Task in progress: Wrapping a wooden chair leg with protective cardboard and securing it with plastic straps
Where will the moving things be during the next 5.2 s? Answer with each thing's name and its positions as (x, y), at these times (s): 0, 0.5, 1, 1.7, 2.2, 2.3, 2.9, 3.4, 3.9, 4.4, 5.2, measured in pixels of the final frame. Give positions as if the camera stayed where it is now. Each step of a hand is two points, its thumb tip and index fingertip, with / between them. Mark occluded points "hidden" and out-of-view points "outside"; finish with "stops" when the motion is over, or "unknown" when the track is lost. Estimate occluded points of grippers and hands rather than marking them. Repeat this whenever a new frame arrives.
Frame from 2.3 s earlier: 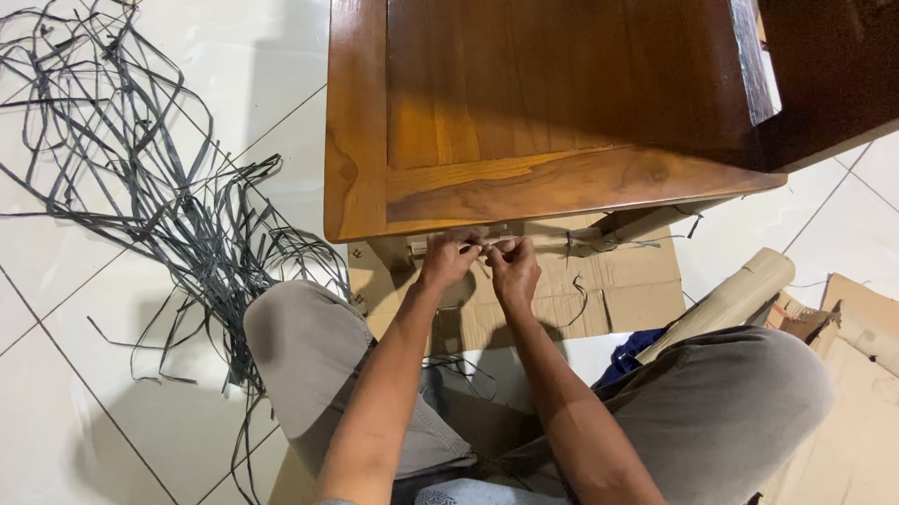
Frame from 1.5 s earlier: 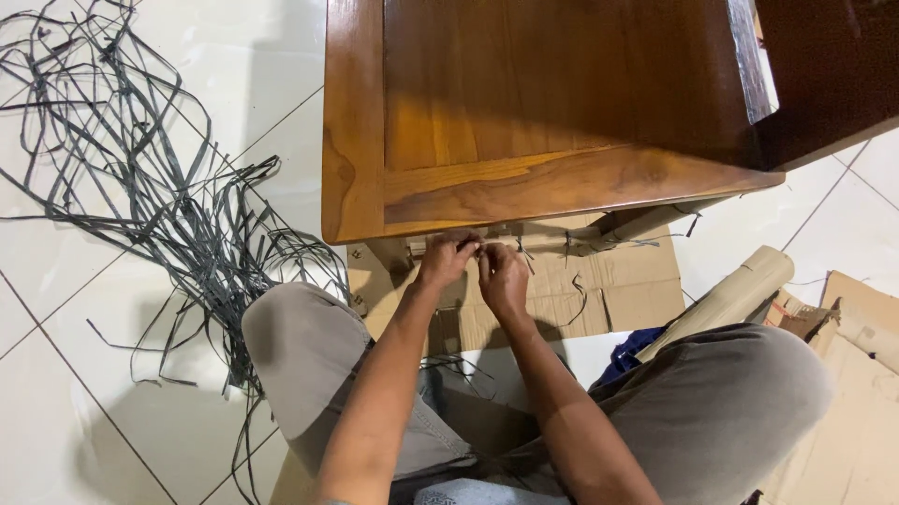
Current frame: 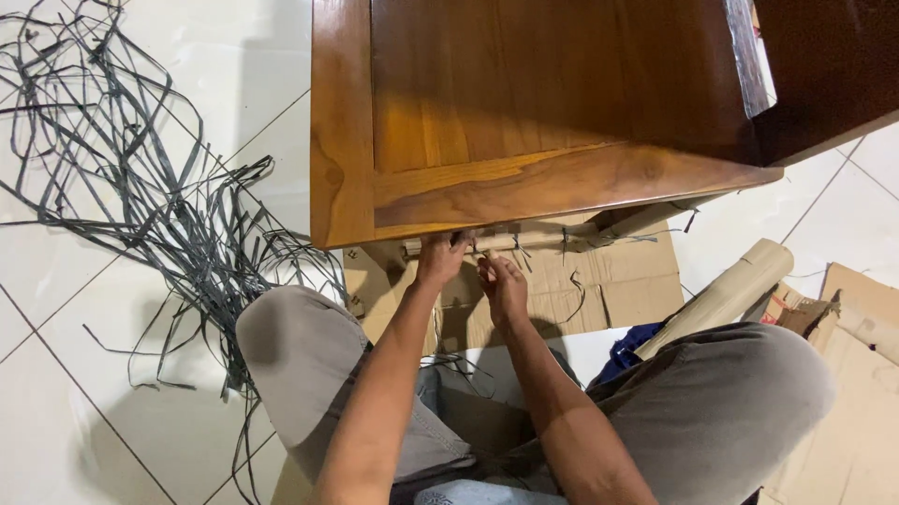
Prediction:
left hand: (470, 238)/(457, 235) (477, 241)/(462, 244) (475, 241)/(467, 248) (472, 235)/(471, 240) (471, 241)/(467, 237) (472, 241)/(466, 237) (474, 237)/(467, 237) (474, 241)/(472, 245) stops
right hand: (494, 257)/(494, 261) (486, 256)/(485, 265) (488, 264)/(484, 274) (483, 263)/(488, 268) (479, 257)/(481, 264) (479, 254)/(482, 263) (483, 260)/(482, 265) (482, 251)/(479, 250) stops

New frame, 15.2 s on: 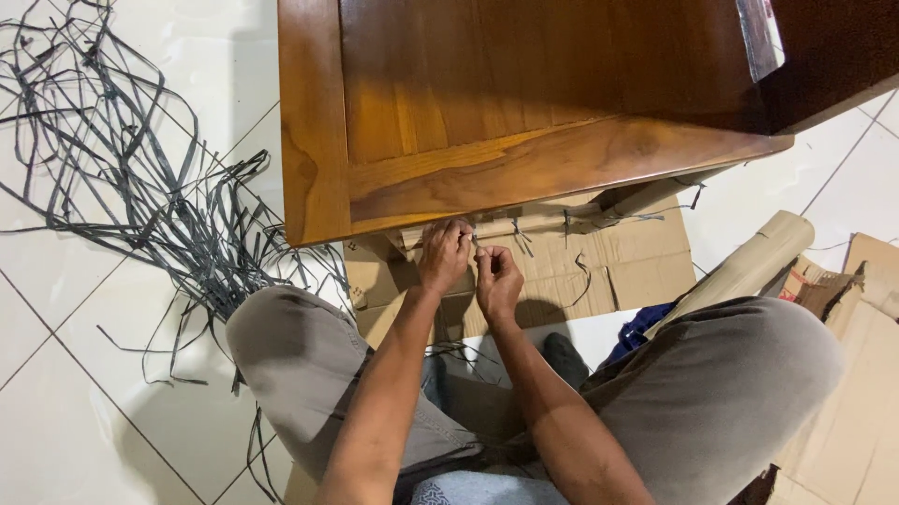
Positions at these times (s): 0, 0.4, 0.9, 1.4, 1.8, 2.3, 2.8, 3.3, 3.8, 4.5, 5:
black plastic strap: hidden hidden hidden hidden hidden hidden hidden (325, 254) (342, 269) (467, 289) (460, 264)
left hand: (468, 237)/(468, 232) (468, 237)/(468, 231) (475, 238)/(476, 238) (472, 238)/(474, 236) (457, 251)/(467, 226) (424, 280)/(430, 285) (354, 281)/(346, 268) (356, 266)/(340, 252) (364, 269)/(364, 264) (472, 304)/(471, 302) (431, 253)/(436, 238)
right hand: (483, 251)/(483, 255) (485, 245)/(484, 250) (484, 245)/(482, 252) (478, 252)/(478, 260) (473, 264)/(475, 270) (448, 299)/(453, 293) (442, 314)/(447, 308) (441, 315)/(447, 311) (441, 305)/(446, 304) (468, 272)/(469, 279) (471, 271)/(468, 275)

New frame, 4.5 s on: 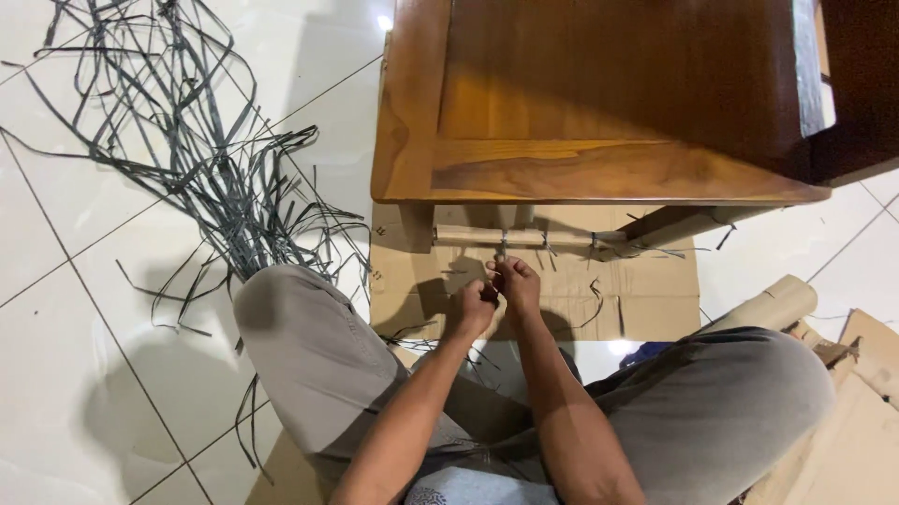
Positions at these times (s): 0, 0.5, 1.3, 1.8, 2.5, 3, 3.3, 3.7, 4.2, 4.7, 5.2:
black plastic strap: (493, 278) (489, 253) (479, 242) (472, 234) (469, 222) (470, 220) (481, 232) (481, 247) (484, 239) (473, 228) (469, 232)
left hand: (493, 294)/(493, 292) (465, 237)/(472, 225) (489, 221)/(476, 206) (473, 232)/(474, 234) (465, 240)/(468, 234) (467, 236)/(470, 228) (472, 230)/(471, 223) (483, 224)/(477, 228) (480, 225)/(475, 229) (479, 246)/(475, 248) (472, 249)/(469, 250)
right hand: (498, 260)/(498, 267) (498, 262)/(494, 266) (474, 242)/(472, 248) (468, 246)/(461, 242) (471, 215)/(471, 217) (472, 213)/(475, 211) (497, 229)/(491, 242) (483, 246)/(483, 235) (478, 238)/(480, 246) (476, 247)/(473, 252) (472, 256)/(474, 264)

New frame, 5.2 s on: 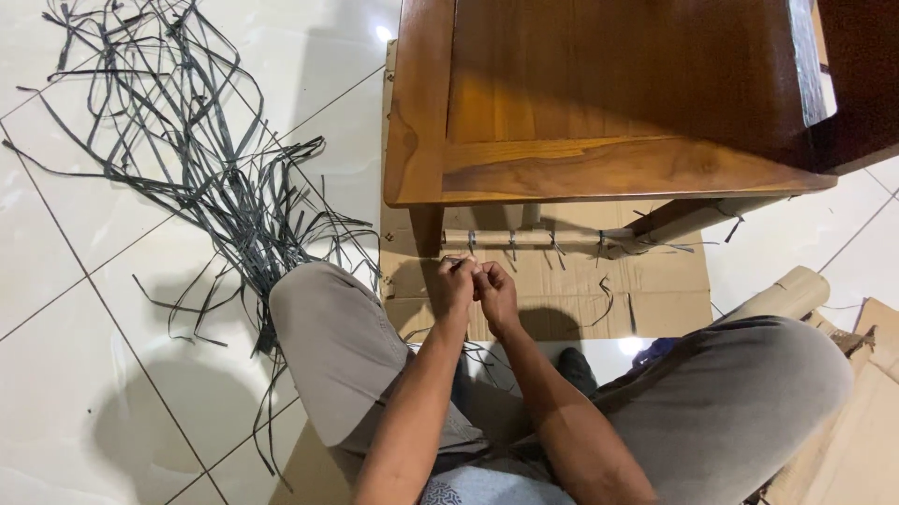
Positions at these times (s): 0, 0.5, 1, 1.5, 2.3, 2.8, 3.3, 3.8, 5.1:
left hand: (474, 262)/(471, 263) (472, 264)/(473, 265) (466, 266)/(470, 260) (462, 266)/(471, 263) (462, 269)/(468, 265) (466, 245)/(466, 251) (468, 243)/(471, 243) stops
right hand: (475, 269)/(476, 277) (471, 253)/(475, 264) (483, 255)/(483, 261) (483, 252)/(488, 262) (473, 240)/(474, 247) (471, 247)/(467, 245) (476, 242)/(475, 250) (477, 242)/(479, 243) (472, 245)/(468, 249)

